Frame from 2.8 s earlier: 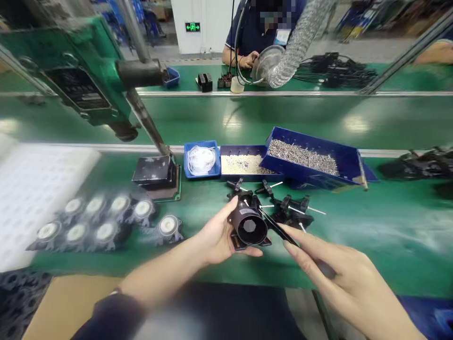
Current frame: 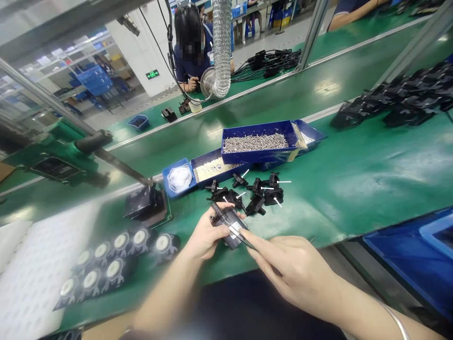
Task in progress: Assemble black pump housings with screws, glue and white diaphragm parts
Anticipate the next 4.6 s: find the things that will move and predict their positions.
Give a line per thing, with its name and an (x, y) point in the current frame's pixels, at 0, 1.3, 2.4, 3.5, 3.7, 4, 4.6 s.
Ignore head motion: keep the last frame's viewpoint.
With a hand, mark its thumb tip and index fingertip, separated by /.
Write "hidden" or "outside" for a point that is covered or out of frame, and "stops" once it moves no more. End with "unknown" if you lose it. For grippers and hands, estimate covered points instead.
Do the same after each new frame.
black cylindrical pump housing with label: (231, 228) (229, 227) (230, 234) (224, 233) stops
black tweezers: (249, 245) (256, 246) hidden (247, 226) (245, 224) (239, 224) (247, 218)
left hand: (233, 228)/(233, 206) (212, 213)/(232, 205) (205, 208)/(240, 222) (206, 207)/(232, 219) (205, 205)/(229, 217) (203, 208)/(229, 217) (199, 207)/(237, 222)
right hand: (259, 250)/(241, 228) (255, 246)/(241, 243) unknown

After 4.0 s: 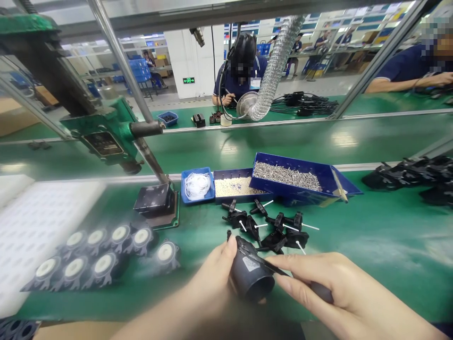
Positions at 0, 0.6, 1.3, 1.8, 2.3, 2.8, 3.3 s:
black cylindrical pump housing with label: (250, 269) (245, 270) (250, 268) (243, 260) (244, 260) (248, 260) (243, 251)
black tweezers: (289, 275) (297, 269) (284, 268) (285, 265) (287, 286) (273, 291) (261, 279)
left hand: (232, 233)/(254, 252) (223, 229)/(262, 260) (229, 230)/(258, 254) (224, 230)/(249, 248) (235, 238)/(246, 235) (245, 255)/(246, 228) (265, 270)/(247, 228)
right hand: (276, 275)/(256, 272) (288, 273)/(267, 255) (271, 267)/(272, 285) (280, 262)/(261, 254) (295, 290)/(268, 267) (294, 311)/(271, 279) (270, 306)/(260, 276)

